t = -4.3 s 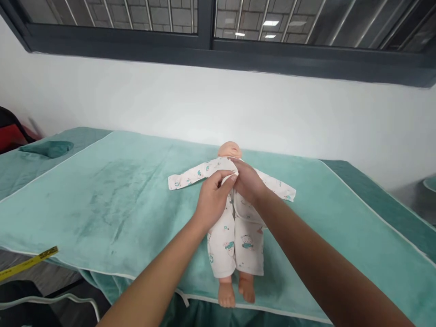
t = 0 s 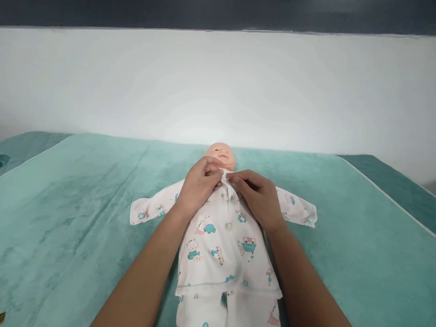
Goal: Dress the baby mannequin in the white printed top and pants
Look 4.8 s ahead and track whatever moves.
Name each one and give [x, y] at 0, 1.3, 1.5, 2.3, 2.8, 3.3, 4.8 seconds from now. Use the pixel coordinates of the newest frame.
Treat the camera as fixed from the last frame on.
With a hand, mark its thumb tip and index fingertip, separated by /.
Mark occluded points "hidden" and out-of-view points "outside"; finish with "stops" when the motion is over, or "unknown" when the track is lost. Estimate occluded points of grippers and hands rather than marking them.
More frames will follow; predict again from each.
left hand: [223, 173]/[223, 166] [224, 176]/[226, 171] [219, 171]/[222, 171] [221, 202]/[219, 204] [227, 194]/[225, 199] [229, 192]/[229, 197] [223, 197]/[222, 195]
right hand: [235, 179]/[228, 182] [237, 177]/[230, 179] [239, 175]/[233, 179] [225, 208]/[241, 213] [236, 200]/[243, 210] [235, 194]/[234, 201] [232, 196]/[230, 196]

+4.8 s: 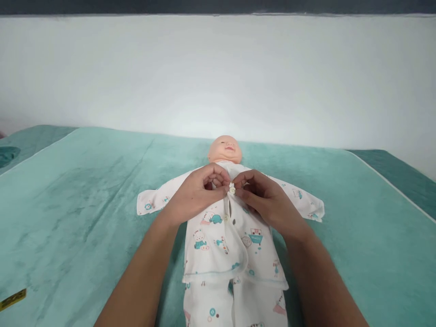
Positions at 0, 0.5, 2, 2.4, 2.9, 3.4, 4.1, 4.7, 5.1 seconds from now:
left hand: [229, 189]/[228, 186] [228, 217]/[226, 224] [234, 220]/[226, 225] [237, 225]/[227, 230] [236, 222]/[225, 228] [236, 224]/[226, 227] [231, 224]/[226, 225] [232, 224]/[224, 225] [222, 210]/[212, 211]
right hand: [238, 187]/[236, 187] [233, 225]/[245, 228] [236, 217]/[244, 226] [237, 212]/[248, 222] [236, 216]/[246, 223] [238, 218]/[237, 219] [233, 229]/[242, 220] [235, 225]/[241, 221] [242, 216]/[249, 218]

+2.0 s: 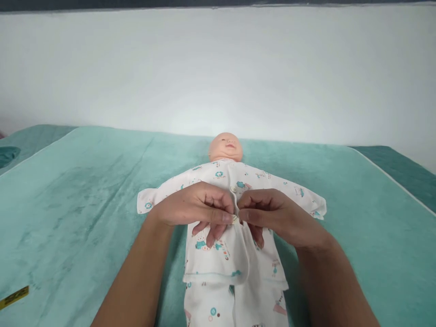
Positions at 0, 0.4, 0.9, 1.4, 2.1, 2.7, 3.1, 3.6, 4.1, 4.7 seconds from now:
white printed baby top: [231, 227] [231, 230] [233, 229] [232, 230] [231, 231] [232, 228] [230, 220] [229, 221] [227, 226] [230, 209]
left hand: [235, 219]/[227, 224] [238, 224]/[228, 229] [237, 221]/[226, 227] [237, 223]/[226, 226] [232, 223]/[227, 224] [233, 223]/[225, 224] [223, 208]/[213, 210] [184, 289]/[197, 281] [160, 263]/[170, 256] [154, 195]/[154, 185]
right hand: [237, 216]/[245, 225] [238, 211]/[249, 221] [237, 215]/[247, 222] [239, 217]/[238, 218] [234, 228]/[243, 218] [236, 224]/[242, 220] [243, 215]/[250, 216] [266, 293]/[262, 268] [276, 311]/[268, 299] [307, 194]/[309, 186]

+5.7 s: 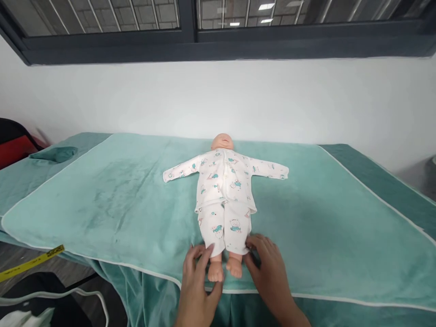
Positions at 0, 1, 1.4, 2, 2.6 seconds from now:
white printed baby top: [224, 177] [224, 177] [224, 177] [224, 174] [225, 165]
left hand: [211, 275]/[211, 247] [204, 268]/[199, 251] [196, 273]/[201, 257] [210, 180]/[206, 175] [205, 172]/[207, 169]
right hand: [249, 252]/[245, 247] [221, 255]/[216, 258] [226, 279]/[219, 279] [244, 176]/[244, 172] [246, 173]/[243, 168]

